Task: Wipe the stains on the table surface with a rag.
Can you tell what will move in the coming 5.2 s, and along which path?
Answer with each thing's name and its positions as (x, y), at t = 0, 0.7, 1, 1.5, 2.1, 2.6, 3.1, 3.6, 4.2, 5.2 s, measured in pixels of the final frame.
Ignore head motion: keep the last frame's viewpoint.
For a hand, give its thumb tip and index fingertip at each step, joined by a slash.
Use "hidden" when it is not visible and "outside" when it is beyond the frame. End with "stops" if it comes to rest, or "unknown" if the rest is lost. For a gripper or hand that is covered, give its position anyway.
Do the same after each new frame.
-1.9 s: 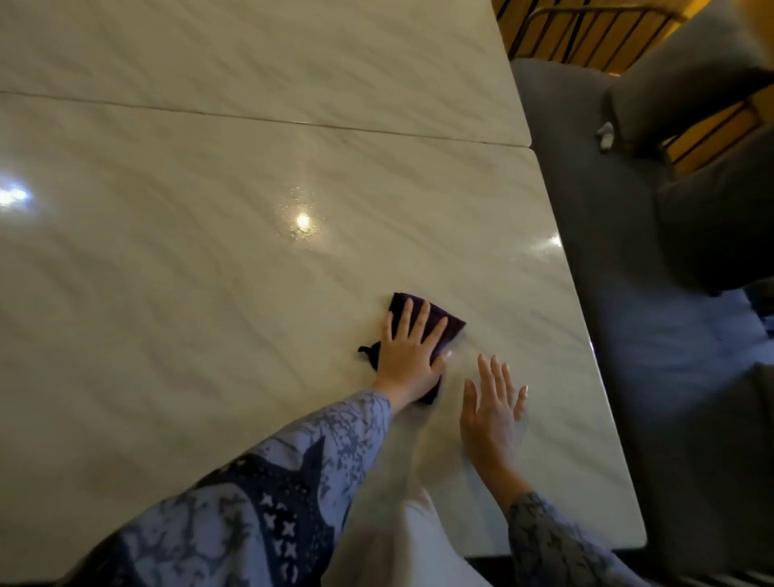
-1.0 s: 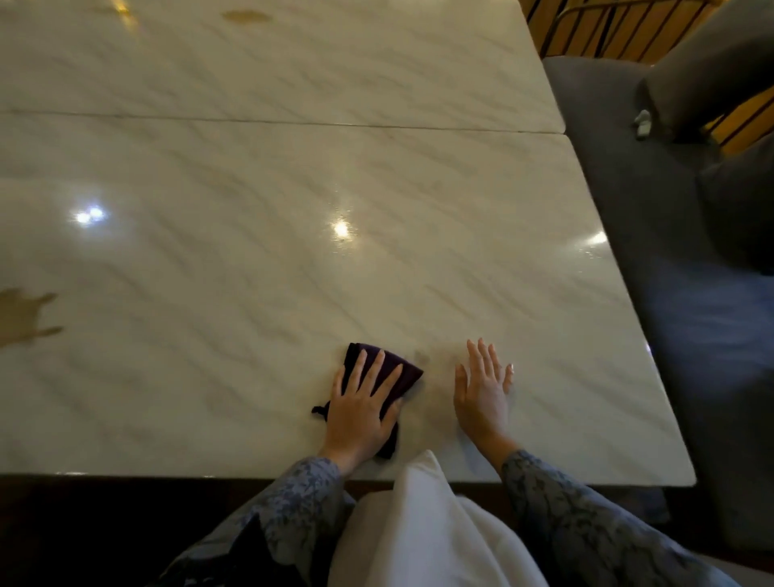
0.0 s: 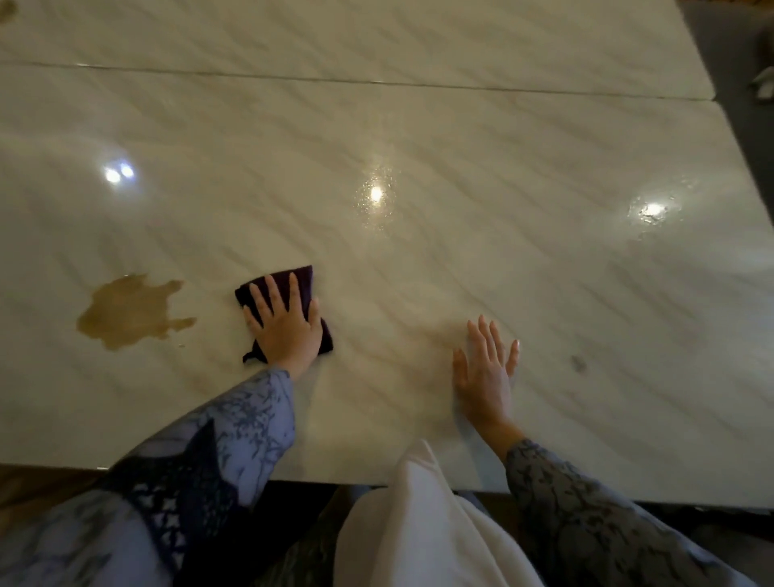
dark purple rag: (283, 315) (503, 358) (447, 392) (224, 420) (177, 383) (292, 408) (167, 368) (130, 325) (104, 292) (64, 272)
left hand: (313, 302)/(289, 279) (533, 375)/(526, 337) (475, 406)/(475, 368) (258, 429)/(263, 388) (217, 378)/(209, 346) (322, 420)/(330, 377) (194, 369)/(210, 337) (152, 343)/(177, 320) (45, 274)/(63, 252) (6, 271)/(13, 253)
right hand: (460, 349)/(472, 324) (575, 399)/(590, 377) (527, 398)/(541, 374) (324, 394)/(347, 364) (343, 408)/(366, 383) (389, 422)/(408, 398) (283, 370)/(304, 343) (182, 352)/(214, 331) (118, 298)/(161, 281) (54, 245)/(74, 249)

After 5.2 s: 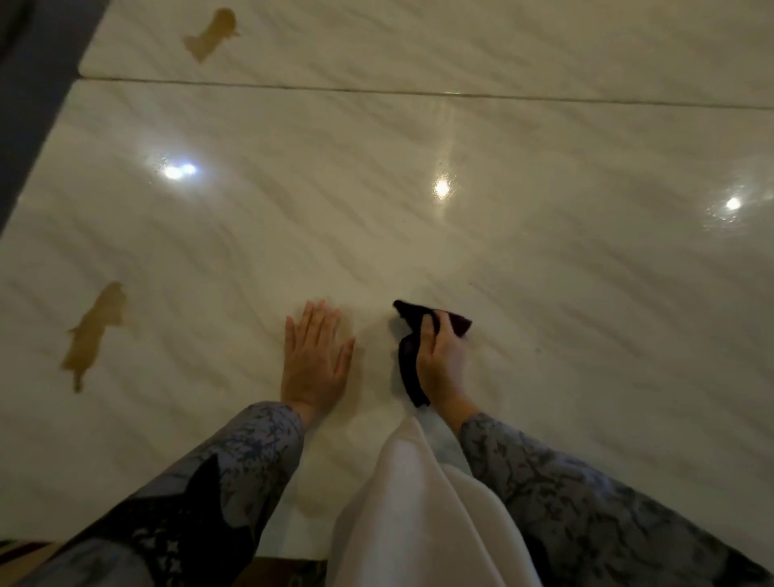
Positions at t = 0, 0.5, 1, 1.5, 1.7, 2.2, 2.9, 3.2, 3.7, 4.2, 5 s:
dark purple rag: (426, 344) (536, 362) (413, 341) (565, 397) (533, 383) (361, 453) (460, 395) (467, 409) (526, 280) (559, 168) (593, 172)
left hand: (349, 340)/(334, 315) (348, 339)/(335, 312) (336, 338)/(335, 314) (289, 417)/(279, 389) (287, 452)/(257, 422) (287, 453)/(257, 422) (344, 376)/(326, 354) (409, 335)/(403, 303) (418, 254)/(418, 224) (424, 205)/(417, 187) (423, 206)/(411, 184)
right hand: (426, 316)/(420, 315) (522, 345)/(528, 325) (386, 353)/(391, 320) (529, 393)/(552, 369) (493, 367)/(525, 355) (352, 500)/(333, 460) (425, 409)/(434, 377) (453, 443)/(446, 404) (492, 282)/(507, 259) (531, 167)/(540, 153) (565, 178)/(579, 160)

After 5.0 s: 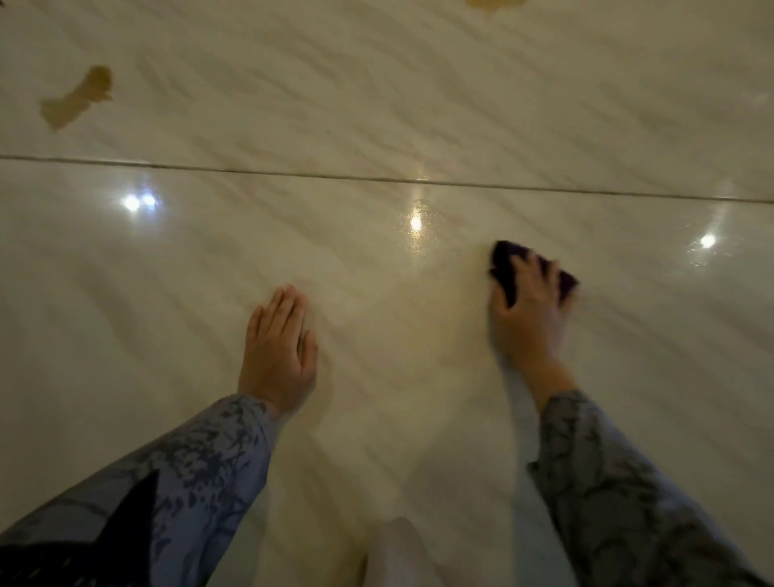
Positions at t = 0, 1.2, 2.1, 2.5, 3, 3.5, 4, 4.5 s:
dark purple rag: (528, 283) (343, 189) (576, 236) (576, 247) (372, 264) (622, 298) (424, 324) (543, 417)
right hand: (495, 288)/(514, 263) (311, 195)/(326, 175) (555, 222)/(567, 210) (537, 228)/(576, 230) (348, 278)/(357, 250) (596, 284)/(622, 273) (382, 325)/(414, 300) (507, 403)/(546, 388)

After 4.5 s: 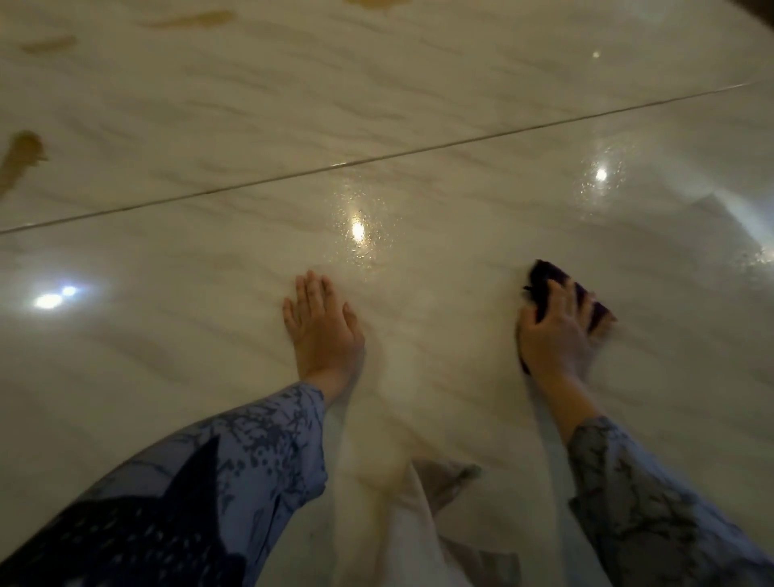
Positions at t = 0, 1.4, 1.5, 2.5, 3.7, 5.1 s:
dark purple rag: (561, 309) (251, 248) (227, 236) (245, 214) (199, 458) outside
left hand: (345, 305)/(320, 279) (122, 402)/(96, 375) (123, 404)/(93, 375) (124, 405)/(94, 371) (101, 413)/(82, 371) outside
right hand: (530, 309)/(554, 288) (206, 260)/(238, 233) (184, 250)/(212, 220) (201, 215)/(237, 197) (156, 493)/(180, 438) outside/(353, 568)

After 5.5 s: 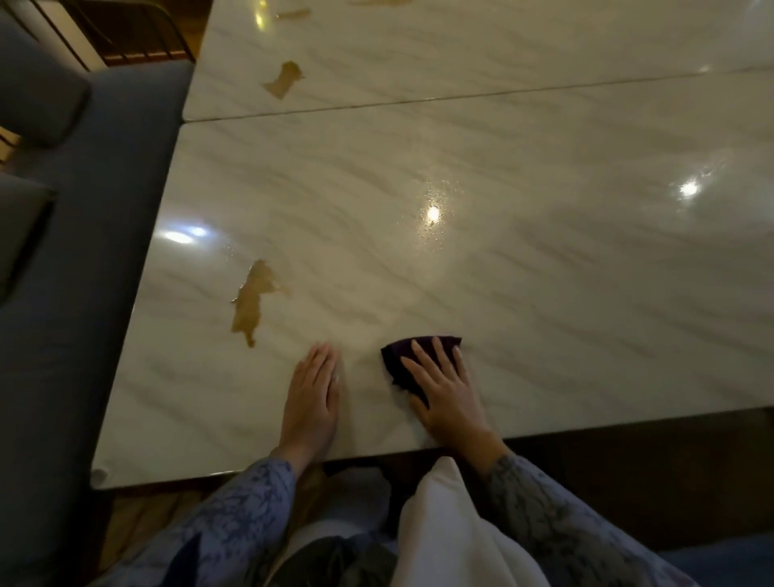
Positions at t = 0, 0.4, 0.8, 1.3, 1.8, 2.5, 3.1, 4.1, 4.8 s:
dark purple rag: (421, 368) (469, 350) (314, 393) (320, 390) (185, 389) (189, 404) (154, 361) (188, 262) (167, 426)
left hand: (336, 374)/(332, 347) (324, 378)/(322, 353) (258, 368)/(257, 345) (345, 407)/(349, 378) (205, 412)/(222, 381) (210, 423)/(224, 392) (177, 366)/(184, 340) (199, 270)/(216, 255) (165, 455)/(198, 431)
right hand: (410, 393)/(408, 361) (434, 345)/(462, 329) (316, 392)/(325, 363) (383, 405)/(391, 372) (305, 372)/(326, 349) (299, 370)/(326, 346) (302, 371)/(327, 348) (297, 363)/(330, 345) (221, 440)/(259, 424)

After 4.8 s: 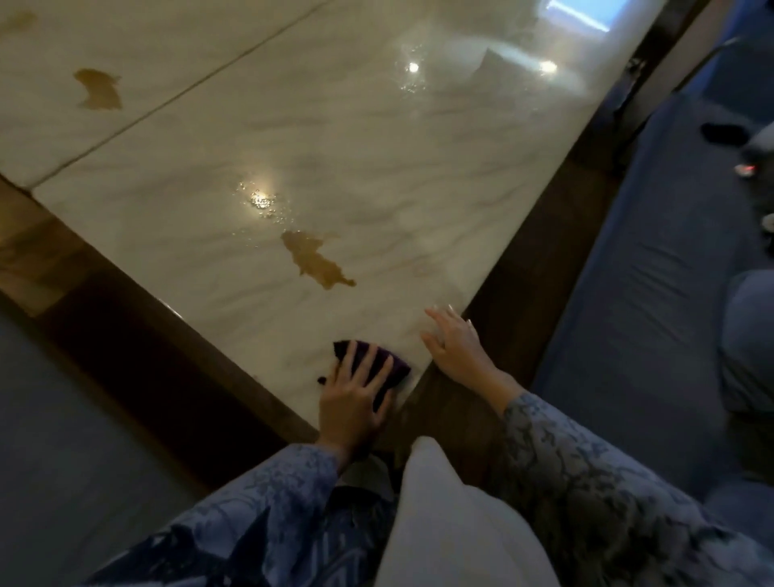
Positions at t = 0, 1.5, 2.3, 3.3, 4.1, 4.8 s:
dark purple rag: (364, 379) (350, 262) (278, 253) (176, 165) (221, 177) (214, 285)
left hand: (389, 388)/(387, 360) (348, 274)/(371, 265) (296, 261)/(297, 235) (187, 169)/(200, 155) (235, 183)/(242, 163) (203, 307)/(234, 291)
right hand: (424, 329)/(427, 307) (403, 293)/(417, 281) (394, 290)/(410, 279) (311, 276)/(345, 279) (309, 273)/(346, 274) (260, 301)/(291, 299)

